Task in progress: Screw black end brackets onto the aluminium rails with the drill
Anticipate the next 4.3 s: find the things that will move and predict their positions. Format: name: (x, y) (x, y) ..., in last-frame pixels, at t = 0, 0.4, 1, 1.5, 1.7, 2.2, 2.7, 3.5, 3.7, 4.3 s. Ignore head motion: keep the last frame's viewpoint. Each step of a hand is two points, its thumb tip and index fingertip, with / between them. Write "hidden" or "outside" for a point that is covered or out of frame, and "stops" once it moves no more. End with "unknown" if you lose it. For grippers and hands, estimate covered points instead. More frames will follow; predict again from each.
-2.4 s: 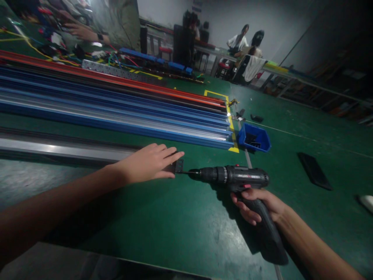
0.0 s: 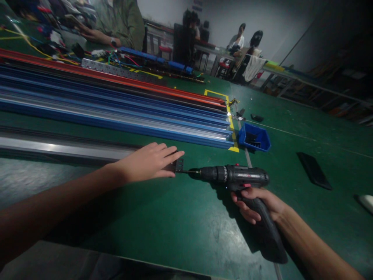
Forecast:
black cordless drill: (242, 179) (241, 179) (241, 179) (241, 179) (242, 179) (241, 179) (241, 179) (241, 178) (243, 180) (264, 166)
left hand: (174, 175)/(183, 153) (174, 175)/(183, 153) (174, 175)/(183, 153) (174, 175)/(183, 153) (175, 174)/(184, 153) (174, 174)/(183, 153) (174, 173)/(183, 152) (174, 172)/(184, 153) (172, 172)/(184, 154) (180, 176)/(189, 160)
right hand: (243, 194)/(235, 200) (244, 193)/(232, 198) (244, 194)/(236, 203) (244, 194)/(237, 201) (243, 194)/(237, 202) (243, 192)/(233, 199) (243, 192)/(233, 198) (243, 192)/(232, 197) (245, 194)/(234, 198) (262, 176)/(253, 170)

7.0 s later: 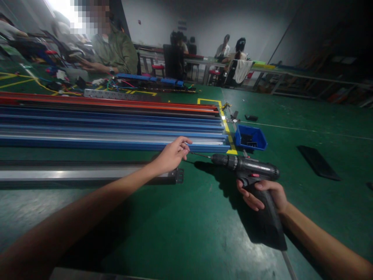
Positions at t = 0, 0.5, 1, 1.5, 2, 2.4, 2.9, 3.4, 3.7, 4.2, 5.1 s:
left hand: (186, 151)/(191, 145) (186, 151)/(191, 144) (188, 149)/(192, 146) (188, 150)/(192, 148) (189, 149)/(193, 151) (189, 150)/(193, 151) (189, 150)/(193, 151) (194, 152)/(195, 152) (186, 143)/(188, 144) (184, 160)/(177, 163) (180, 165)/(168, 171)

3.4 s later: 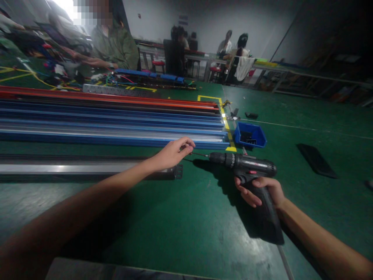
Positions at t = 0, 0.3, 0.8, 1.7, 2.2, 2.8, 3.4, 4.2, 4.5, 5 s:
black cordless drill: (248, 167) (248, 168) (247, 167) (247, 168) (246, 175) (244, 174) (244, 174) (239, 170) stops
left hand: (193, 148)/(194, 148) (185, 140)/(188, 141) (183, 156)/(177, 159) (179, 161)/(167, 167) (179, 164)/(165, 169) (177, 163)/(168, 170) (177, 164)/(167, 169) (178, 162)/(168, 169) stops
right hand: (254, 183)/(238, 182) (253, 183)/(238, 182) (253, 184)/(238, 183) (252, 184)/(237, 183) (253, 194)/(236, 194) (252, 192)/(236, 193) (251, 193)/(235, 193) (248, 185)/(232, 189) (242, 179)/(234, 191) (239, 181)/(235, 192)

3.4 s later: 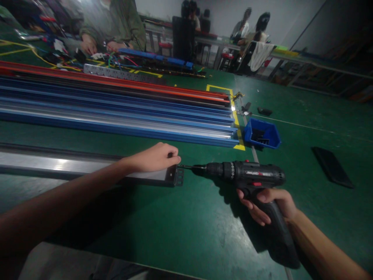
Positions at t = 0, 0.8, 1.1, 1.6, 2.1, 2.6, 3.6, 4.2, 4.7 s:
black cordless drill: (253, 177) (247, 172) stops
right hand: (260, 197)/(241, 196) (255, 189)/(238, 191) (250, 182)/(240, 193) (246, 183)/(241, 194) (247, 185)/(243, 196) stops

